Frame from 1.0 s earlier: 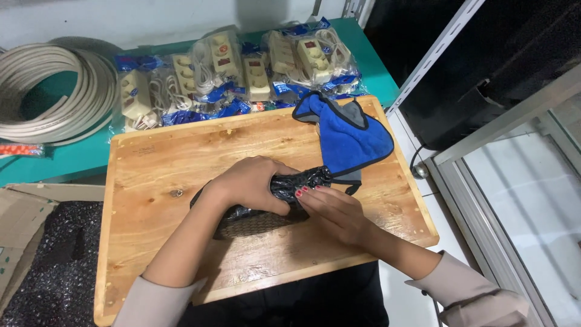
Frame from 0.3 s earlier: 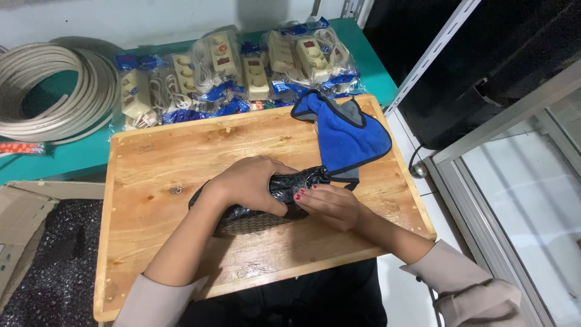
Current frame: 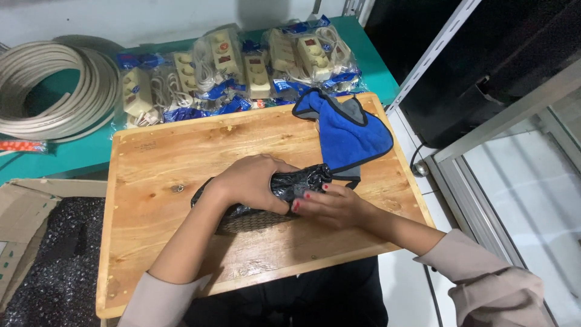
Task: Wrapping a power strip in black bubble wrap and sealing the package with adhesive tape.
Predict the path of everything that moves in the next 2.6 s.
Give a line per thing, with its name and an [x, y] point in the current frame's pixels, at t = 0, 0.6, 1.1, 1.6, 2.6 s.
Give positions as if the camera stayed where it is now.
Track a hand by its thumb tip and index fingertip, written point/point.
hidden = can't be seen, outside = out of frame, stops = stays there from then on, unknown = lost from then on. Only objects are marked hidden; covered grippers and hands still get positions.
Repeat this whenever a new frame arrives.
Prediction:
black bubble-wrapped package: [268, 200] [267, 206] [265, 205] [264, 215] [244, 254]
left hand: [285, 211]/[298, 178] [302, 232]/[304, 193] [297, 221]/[298, 186] [231, 229]/[221, 189] [159, 245]/[162, 222]
right hand: [314, 212]/[299, 207] [329, 229]/[305, 230] [316, 214]/[308, 183] [297, 229]/[297, 192] [238, 210]/[234, 189]

